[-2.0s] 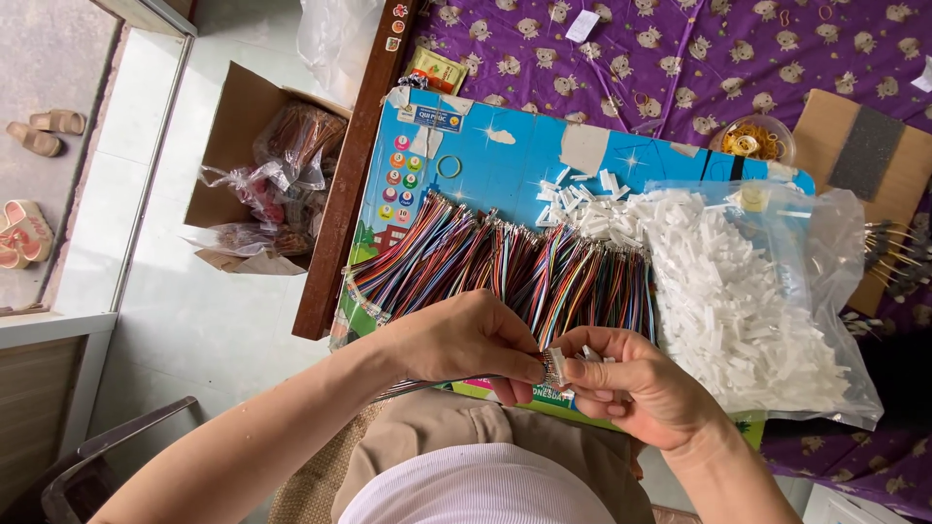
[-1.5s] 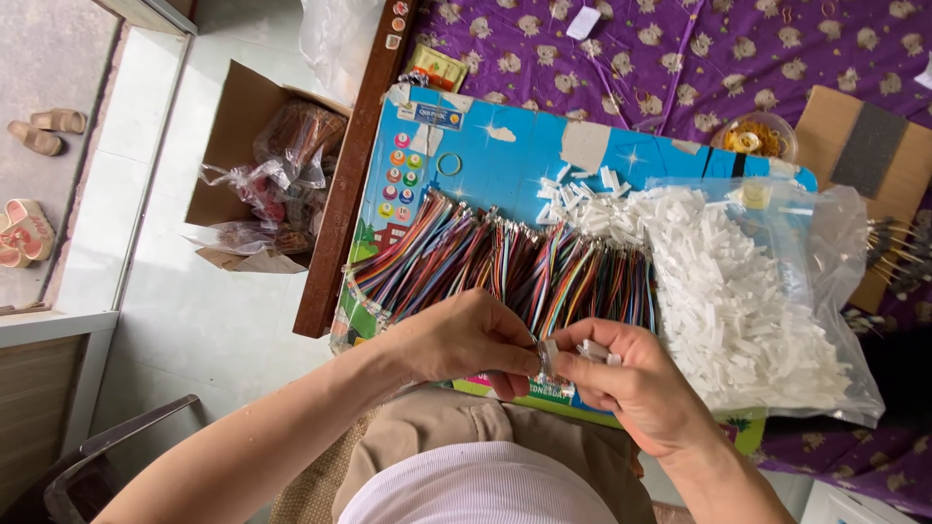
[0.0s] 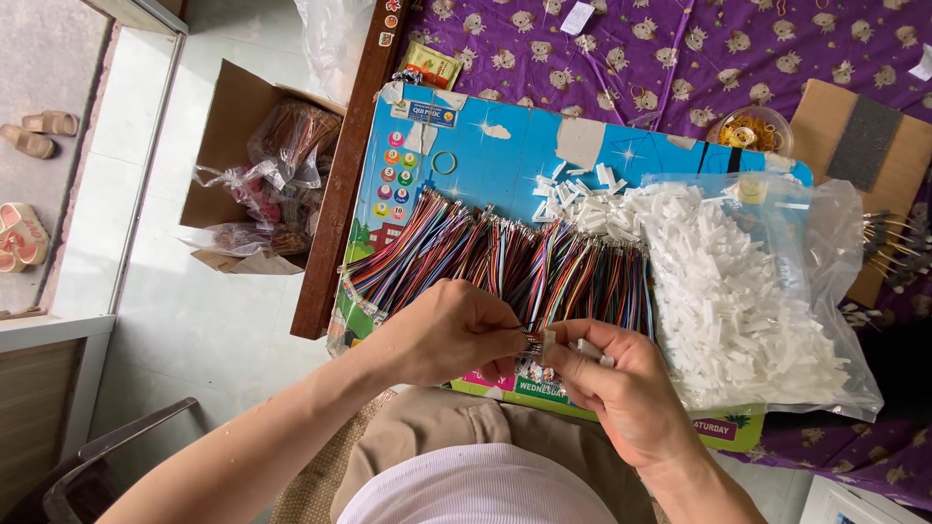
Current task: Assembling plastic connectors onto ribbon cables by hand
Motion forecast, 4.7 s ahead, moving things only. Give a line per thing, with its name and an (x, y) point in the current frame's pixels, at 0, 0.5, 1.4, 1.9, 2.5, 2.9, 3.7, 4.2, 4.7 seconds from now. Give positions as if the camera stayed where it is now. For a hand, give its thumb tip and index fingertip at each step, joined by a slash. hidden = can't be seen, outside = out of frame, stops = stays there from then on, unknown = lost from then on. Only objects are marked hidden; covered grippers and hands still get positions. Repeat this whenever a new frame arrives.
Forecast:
multicolored ribbon cable: (473, 354) (473, 352) (467, 371) (475, 358) (477, 362) (479, 356) (457, 328) stops
white plastic connector: (548, 344) (551, 342) (557, 348) (554, 344) (564, 345) (555, 345) (564, 332) stops
handful of white plastic connectors: (591, 351) (595, 345) (601, 347) (601, 347) (608, 342) (601, 343) (613, 372) (604, 377) (614, 377)
left hand: (524, 342)/(513, 370) (525, 325)/(498, 351) (524, 341)/(522, 355) (532, 331)/(510, 356) (538, 337)/(512, 357) (535, 333)/(516, 350) (546, 320)/(545, 312) (536, 323)/(535, 316) (544, 318)/(520, 326)
right hand: (546, 354)/(541, 343) (555, 352)/(544, 337) (564, 355)/(548, 340) (555, 352)/(549, 343) (568, 352)/(561, 340) (553, 355)/(547, 342) (563, 339)/(554, 326) stops

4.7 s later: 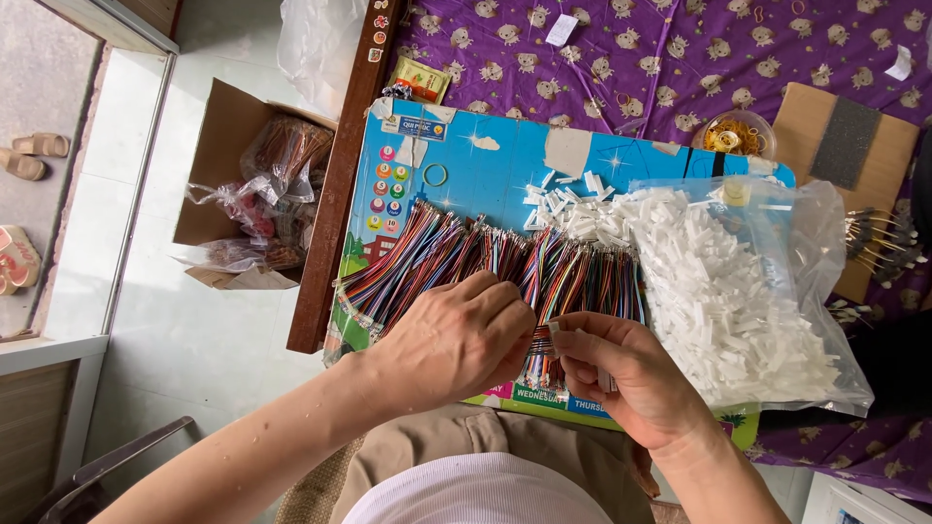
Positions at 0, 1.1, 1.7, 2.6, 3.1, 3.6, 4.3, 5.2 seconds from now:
multicolored ribbon cable: (449, 338) (444, 344) (445, 320) (445, 324) (445, 346) (469, 337) (450, 352) (457, 349)
handful of white plastic connectors: (606, 380) (596, 381) (597, 372) (600, 373) (592, 375) (596, 347) stops
left hand: (534, 324)/(510, 332) (533, 329)/(516, 341) (532, 341)/(515, 338) (527, 338)/(507, 346) (531, 345)/(515, 348) (520, 345)/(506, 355) (523, 343)/(502, 360) (520, 340)/(512, 354)

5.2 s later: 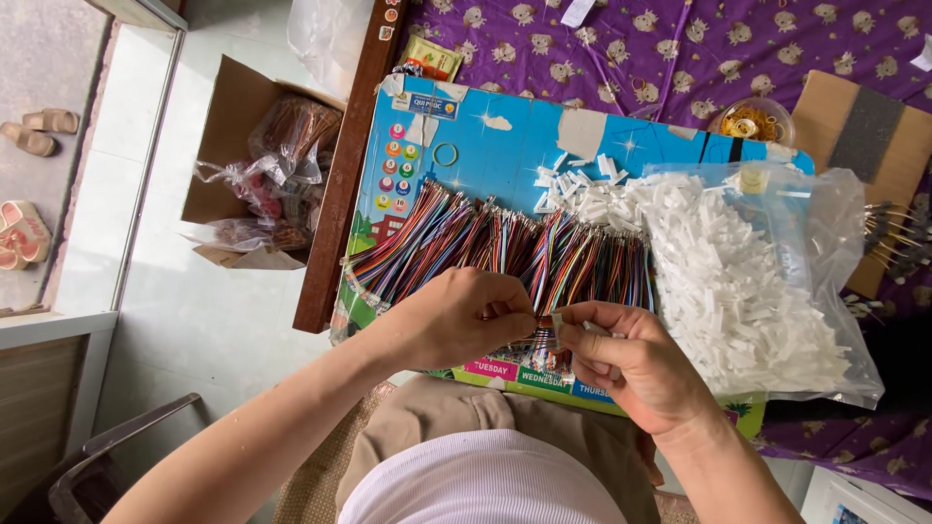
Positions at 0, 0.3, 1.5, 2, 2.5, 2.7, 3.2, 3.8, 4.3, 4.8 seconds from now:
multicolored ribbon cable: (466, 327) (459, 332) (479, 157) stops
multicolored ribbon cable: hidden hidden hidden (584, 295) (593, 292) (608, 256) (541, 255) (527, 377) (514, 390) (492, 382)
white plastic connector: (558, 327) (555, 325) (538, 148) stops
left hand: (530, 321)/(521, 335) (528, 316)/(512, 337) (550, 339)/(516, 354) (529, 334)/(509, 352) (545, 334)/(550, 331) (552, 344)/(562, 332) (560, 327)/(533, 355) (584, 350)/(579, 365) (575, 359)/(580, 378) (579, 335)/(584, 352)
right hand: (564, 336)/(553, 323) (557, 334)/(551, 317) (612, 312)/(595, 314) (557, 356)/(581, 399) (583, 364)/(581, 334) (568, 354)/(575, 390) (539, 367)/(538, 388) (586, 297)/(560, 293) (585, 306)/(563, 303) (570, 295)/(557, 279)

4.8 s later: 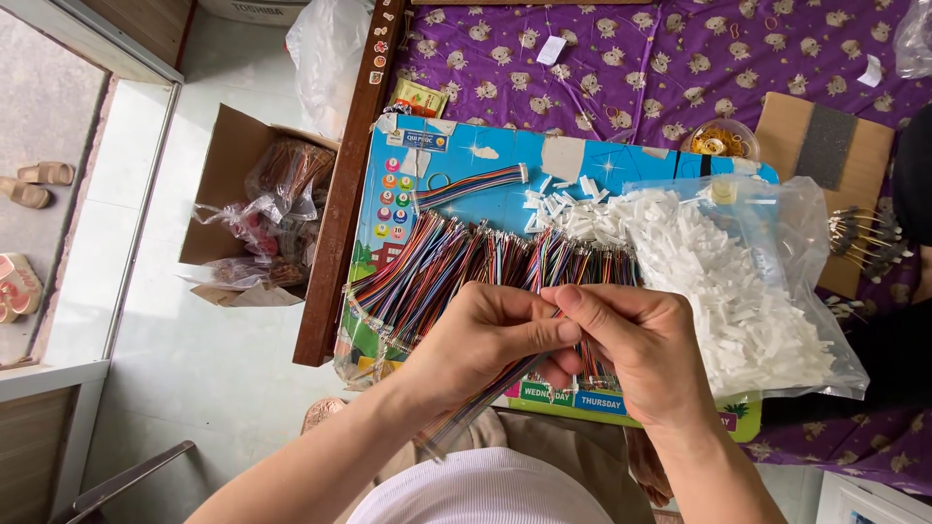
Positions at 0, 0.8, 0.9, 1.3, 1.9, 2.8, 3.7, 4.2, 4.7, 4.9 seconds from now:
multicolored ribbon cable: (498, 384) (536, 350) (537, 350) (515, 352) (506, 363) (472, 364) (467, 361) stops
white plastic connector: hidden hidden hidden (574, 315) (578, 348) (562, 358) (556, 352) stops
handful of white plastic connectors: hidden hidden hidden (602, 357) (611, 345) (630, 355) (619, 377) (616, 377) (621, 351) (614, 350)
left hand: (575, 332)/(581, 349) (566, 332)/(577, 341) (563, 331)/(573, 347) (543, 348)/(553, 361) (552, 366)/(555, 380) (537, 374)/(537, 385) (537, 367)/(525, 384) (536, 360)/(519, 380) stops
right hand: (564, 298)/(551, 286) (570, 302)/(552, 298) (566, 305)/(549, 304) (570, 324)/(546, 299) (564, 366)/(550, 325) (574, 359)/(551, 342) (567, 354)/(549, 335) (565, 350)/(547, 333) (559, 357)/(551, 339) (555, 358)/(550, 343)

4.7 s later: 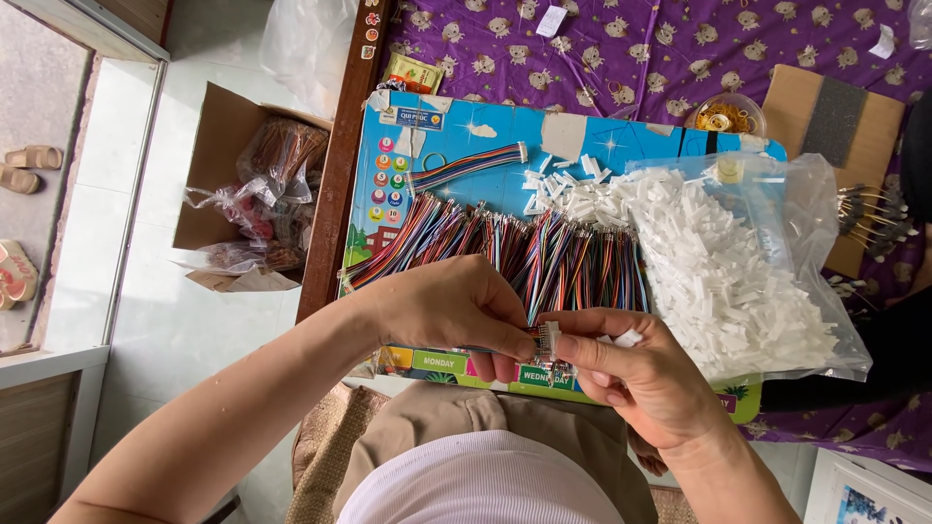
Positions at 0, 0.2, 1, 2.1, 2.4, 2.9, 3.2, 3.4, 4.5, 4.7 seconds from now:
multicolored ribbon cable: (463, 348) (463, 345) (466, 352) (466, 339) (444, 334) (442, 330) (459, 310) (457, 314) (471, 171) (471, 171)
white plastic connector: (552, 339) (551, 340) (554, 347) (552, 333) (546, 339) (547, 343) (557, 322) (556, 322) (530, 177) (530, 177)
handful of white plastic connectors: (625, 339) (618, 338) (618, 343) (617, 343) (607, 344) (604, 346) (623, 330) (619, 333) (653, 358) (648, 361)
left hand: (534, 355)/(515, 374) (533, 353)/(517, 369) (538, 361)/(522, 376) (529, 336)/(508, 368) (533, 340)/(507, 373) (524, 332)/(494, 349) (535, 329)/(512, 329) (526, 325)/(506, 331) (575, 355)/(538, 341) (600, 369)/(559, 355)
right hand: (562, 346)/(553, 327) (557, 347)/(552, 331) (558, 355)/(552, 336) (554, 344)/(551, 325) (542, 350)/(544, 331) (539, 351)/(544, 335) (562, 336)/(556, 314) (559, 335)/(556, 313) (614, 343)/(621, 374) (616, 344)/(614, 357)

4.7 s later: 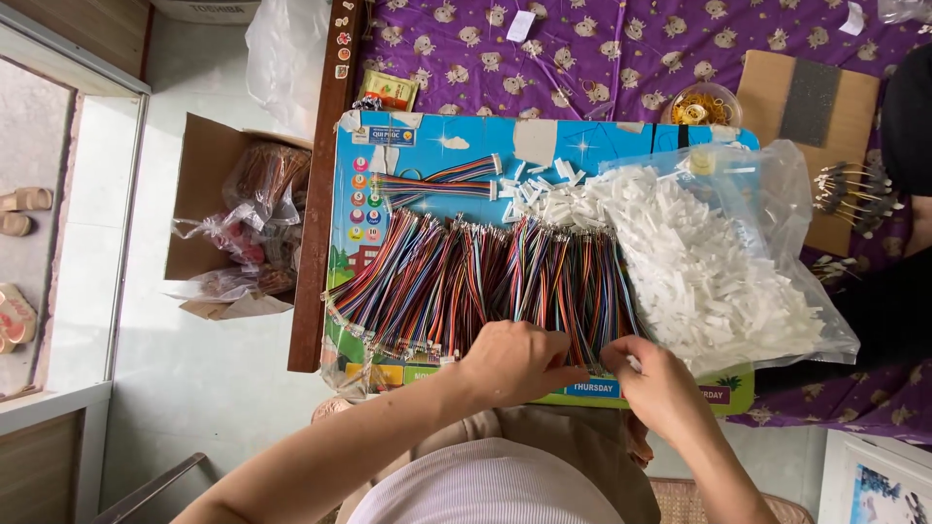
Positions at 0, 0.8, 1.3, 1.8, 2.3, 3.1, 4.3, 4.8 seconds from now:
multicolored ribbon cable: hidden (606, 266) (584, 249) (554, 270) (535, 368) (521, 376) (493, 394) (497, 400)
white plastic connector: hidden hidden hidden hidden hidden hidden (572, 310) (581, 340)
handful of white plastic connectors: (633, 362) (670, 365) (639, 357) (635, 372) (654, 391) hidden (599, 337) (603, 337)
left hand: (585, 374)/(545, 363) (596, 361)/(627, 356) (596, 334)/(614, 339) (566, 268)/(575, 285) (600, 333)/(591, 350) (574, 336)/(566, 351) (556, 373)/(557, 394) (565, 387)/(564, 404)
right hand: (600, 348)/(601, 360) (616, 369)/(606, 373) (585, 348)/(596, 374) (580, 368)/(605, 390) (619, 293)/(613, 307) (600, 292)/(633, 370) (571, 324)/(567, 316) (581, 351)/(552, 299)

